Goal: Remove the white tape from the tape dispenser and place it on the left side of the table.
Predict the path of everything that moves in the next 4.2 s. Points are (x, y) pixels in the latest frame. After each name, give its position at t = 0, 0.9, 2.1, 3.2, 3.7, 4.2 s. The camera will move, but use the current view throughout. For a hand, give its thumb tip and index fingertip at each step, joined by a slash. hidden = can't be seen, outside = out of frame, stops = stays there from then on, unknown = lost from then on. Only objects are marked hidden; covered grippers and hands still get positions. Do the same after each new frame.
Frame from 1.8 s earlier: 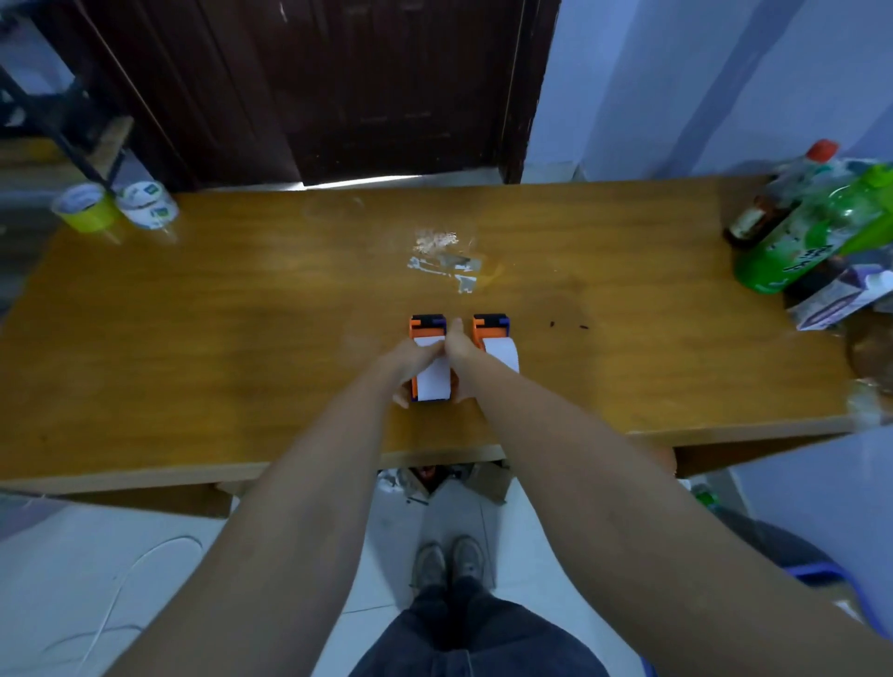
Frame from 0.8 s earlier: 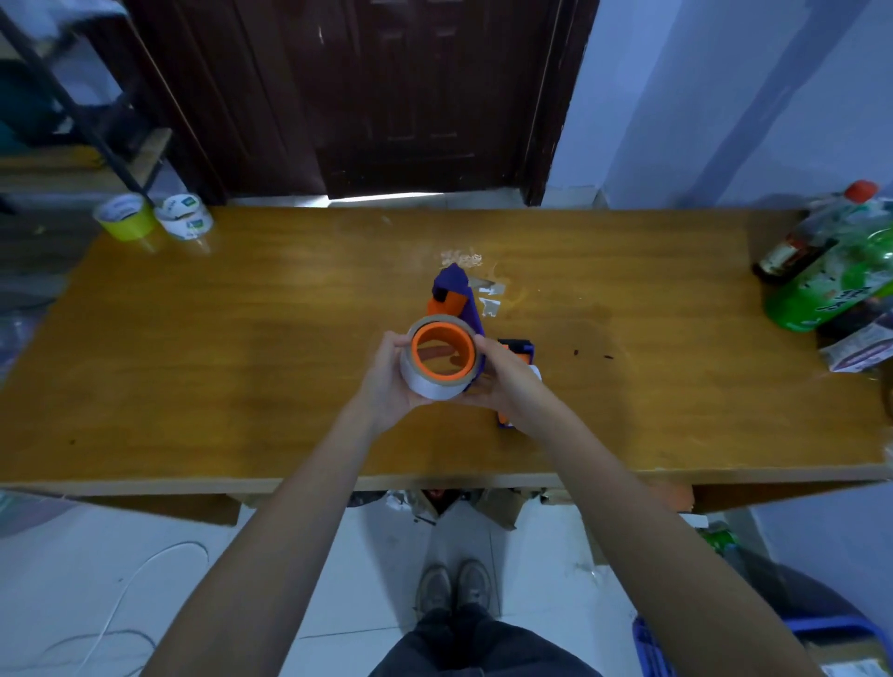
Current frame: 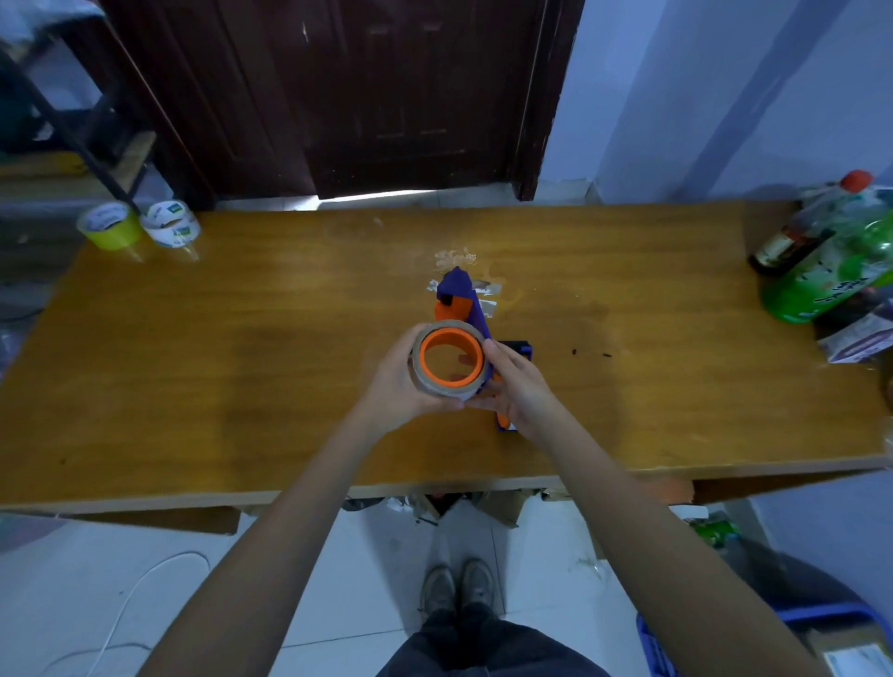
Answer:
orange and blue tape dispenser: (456, 324) (457, 320) (441, 369) (441, 383) stops
white tape roll with green core: (449, 360) (447, 349) (409, 331) (418, 378) (310, 402) (126, 447)
left hand: (469, 407)/(452, 326) (455, 399)/(448, 317) (430, 356)/(399, 315) (447, 407)/(411, 356) (273, 412)/(281, 410) (68, 465)/(91, 456)
right hand: (478, 344)/(465, 341) (477, 355)/(478, 335) (458, 369)/(448, 376) (465, 373)/(456, 407) (340, 386)/(334, 384) (143, 445)/(166, 430)

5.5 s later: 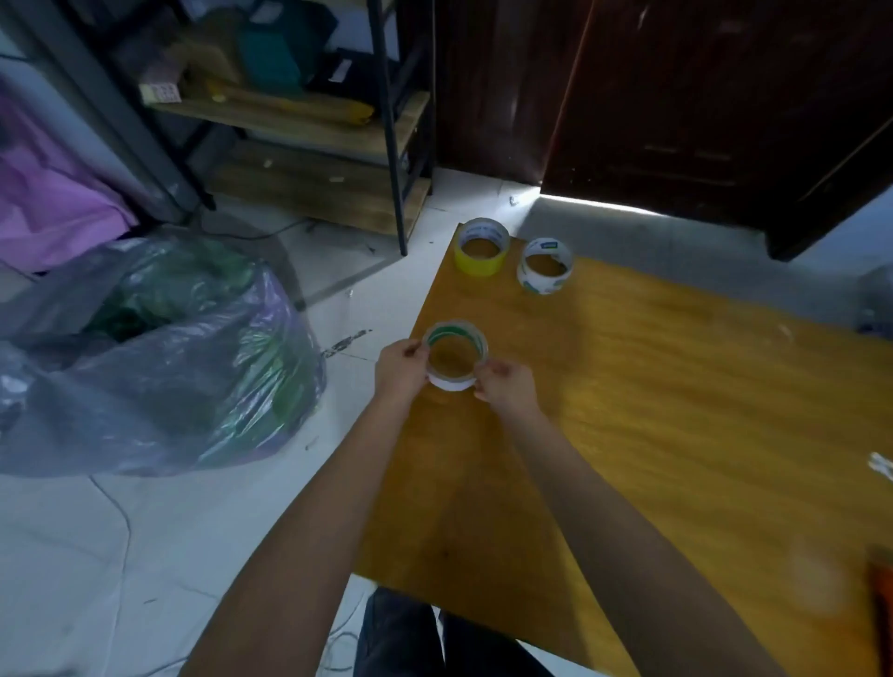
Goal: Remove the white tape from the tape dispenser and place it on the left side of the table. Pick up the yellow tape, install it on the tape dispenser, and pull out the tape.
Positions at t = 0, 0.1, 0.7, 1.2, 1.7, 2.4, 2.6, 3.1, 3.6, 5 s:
white tape roll with green core: (453, 355) (455, 346) (455, 316) (458, 318) (479, 252) stops
yellow tape roll: (481, 247) (481, 247) (481, 247) (480, 244) (541, 275) (568, 352) (630, 417) (841, 643) outside outside
left hand: (425, 342)/(429, 347) (427, 329)/(431, 336) (452, 351)/(452, 314) (455, 376)/(458, 338) (482, 301)/(483, 262) (550, 333)/(542, 333) (612, 395)/(602, 388) (835, 630)/(804, 592) outside outside
right hand: (475, 363)/(475, 376) (476, 353)/(476, 367) (489, 292)/(499, 275) (493, 257)/(485, 248) (539, 317)/(532, 296) (588, 366)/(624, 356) (653, 441)/(650, 443) outside outside outside

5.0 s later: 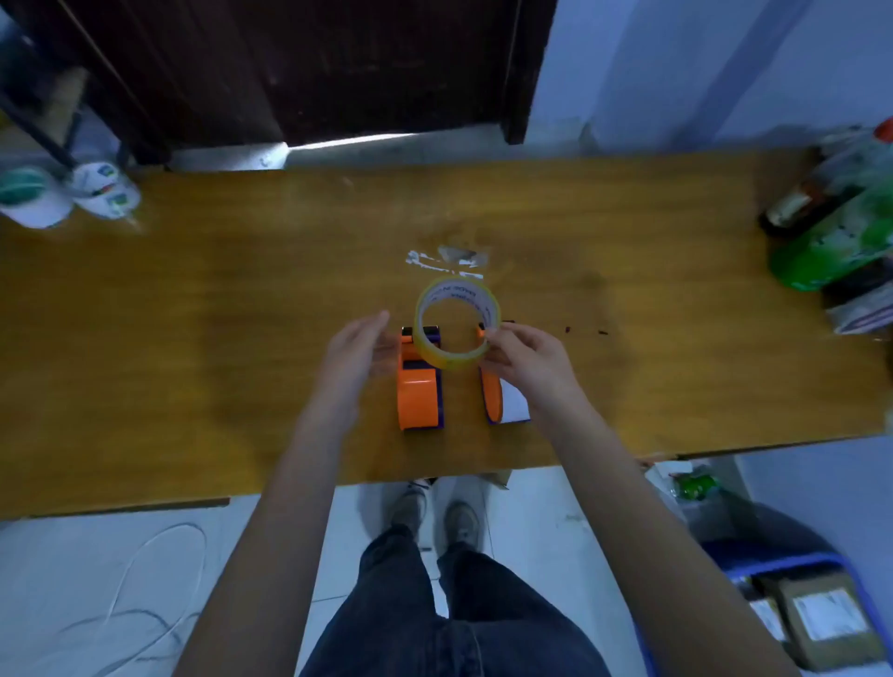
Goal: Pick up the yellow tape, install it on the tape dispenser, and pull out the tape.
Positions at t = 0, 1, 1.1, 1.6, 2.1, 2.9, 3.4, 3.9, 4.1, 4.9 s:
orange and blue tape dispenser: (420, 381) (400, 375) (399, 373) (416, 358) (423, 342) (433, 345) (443, 359) (448, 370) (444, 365) (429, 360)
yellow tape roll: (456, 322) (418, 374) (417, 376) (412, 372) (409, 368) (406, 372) (412, 377) (419, 382) (426, 374) (432, 390)
left hand: (388, 315)/(393, 318) (386, 381)/(379, 386) (377, 387)/(378, 388) (368, 368)/(397, 368) (375, 349)/(404, 351) (394, 326)/(397, 340) (435, 321)/(404, 350) (454, 408)/(438, 316) (435, 394)/(428, 343) (385, 271)/(387, 279)
right hand: (485, 330)/(481, 329) (452, 387)/(440, 401) (450, 384)/(437, 399) (444, 375)/(432, 382) (430, 369)/(422, 386) (421, 369)/(431, 351) (426, 383)/(431, 357) (436, 392)/(430, 388) (427, 386)/(422, 375) (424, 388)/(418, 356)

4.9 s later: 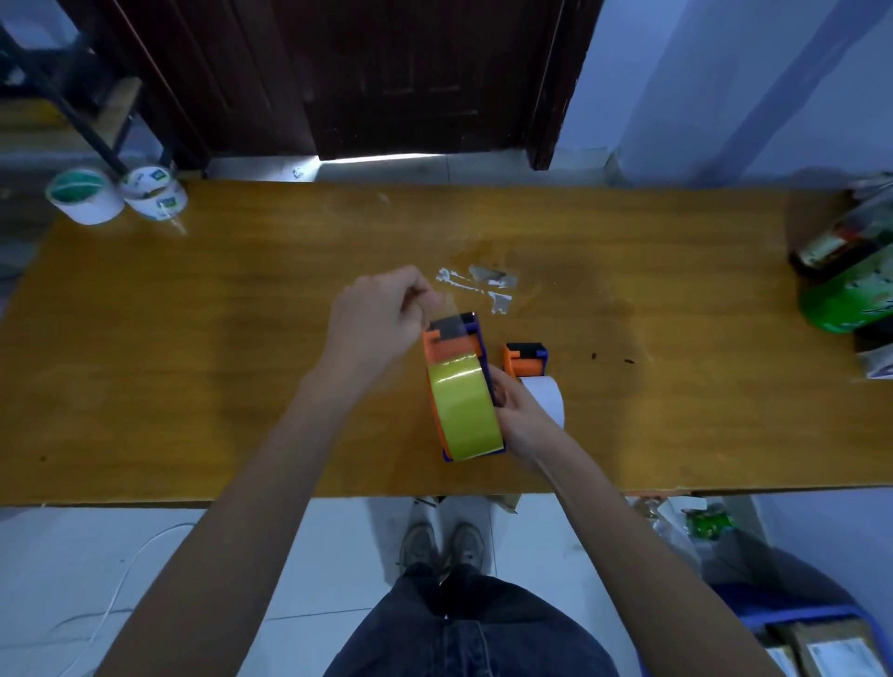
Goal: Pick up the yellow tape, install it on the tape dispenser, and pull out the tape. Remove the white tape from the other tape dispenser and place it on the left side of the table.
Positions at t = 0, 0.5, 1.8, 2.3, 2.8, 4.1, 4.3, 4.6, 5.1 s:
orange and blue tape dispenser: (460, 377) (462, 368) hidden hidden (451, 356) (446, 384) stops
orange and blue tape dispenser: (526, 371) (526, 371) (526, 371) (526, 371) (526, 371) (526, 371) (526, 371) (541, 379) (583, 375)
yellow tape roll: (465, 408) (472, 415) hidden hidden (478, 388) (455, 415) (451, 417) stops
left hand: (431, 288)/(431, 296) (418, 265)/(416, 275) unknown

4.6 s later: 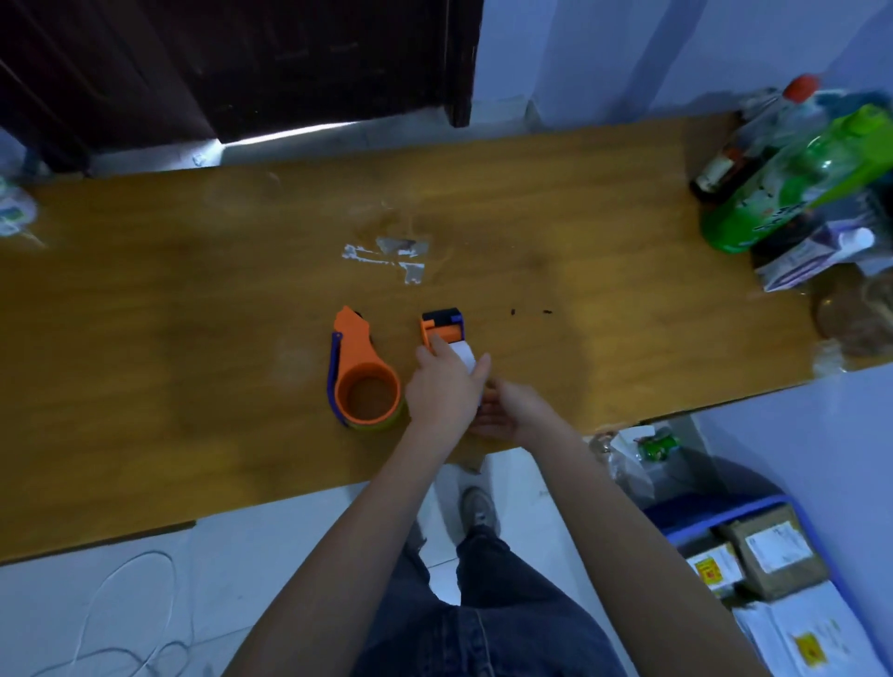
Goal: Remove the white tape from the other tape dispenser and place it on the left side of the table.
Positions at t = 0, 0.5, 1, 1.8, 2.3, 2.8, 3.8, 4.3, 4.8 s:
orange and blue tape dispenser: (445, 346) (489, 336) (472, 318) (460, 318) (471, 310) (462, 320) (447, 358) (451, 342) (451, 342)
white tape roll with black-lettered core: (460, 363) (472, 364) (466, 354) (455, 351) (475, 343) (407, 332) (445, 350) (443, 352) (329, 372)
left hand: (483, 352)/(428, 328) (455, 348)/(429, 336) (458, 351)/(437, 325) (487, 394)/(440, 306) (502, 385)/(453, 296) (425, 333)/(372, 310) (470, 365)/(419, 319) (471, 372)/(414, 319) (302, 391)/(254, 383)
right hand: (483, 374)/(472, 397) (497, 361)/(498, 364) (487, 347)/(484, 329) (487, 353)/(476, 338) (510, 340)/(470, 332) (496, 340)/(465, 337) (461, 380)/(463, 378) (488, 354)/(487, 364) (360, 362)/(361, 353)

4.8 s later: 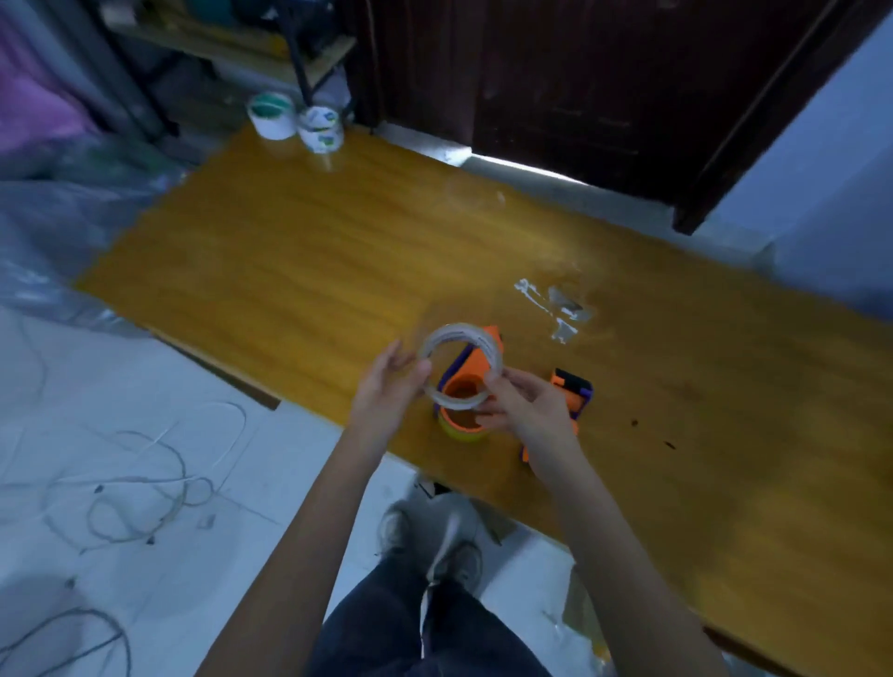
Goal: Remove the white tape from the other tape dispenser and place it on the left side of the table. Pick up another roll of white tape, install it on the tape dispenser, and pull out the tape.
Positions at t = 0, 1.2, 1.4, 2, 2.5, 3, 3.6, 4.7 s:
white tape roll with black-lettered core: (460, 366) (127, 194) (146, 158) (229, 127) (212, 94) (241, 107) (261, 78) (226, 87)
white tape roll with green labels: (321, 130) (321, 130) (321, 130) (321, 130) (321, 130) (337, 110) (353, 139) (322, 314)
left hand: (431, 367)/(400, 339) (148, 210)/(160, 211) (166, 181)/(176, 185) (244, 149)/(251, 156) (239, 140)/(251, 133) (261, 181)/(274, 165) (295, 144)/(301, 118) (294, 291)/(326, 291)
right hand: (485, 374)/(488, 369) (197, 218)/(229, 229) (205, 187)/(230, 198) (273, 163)/(284, 178) (302, 135)/(319, 125) (326, 134)/(324, 126) (330, 176)/(330, 159) (297, 334)/(309, 336)

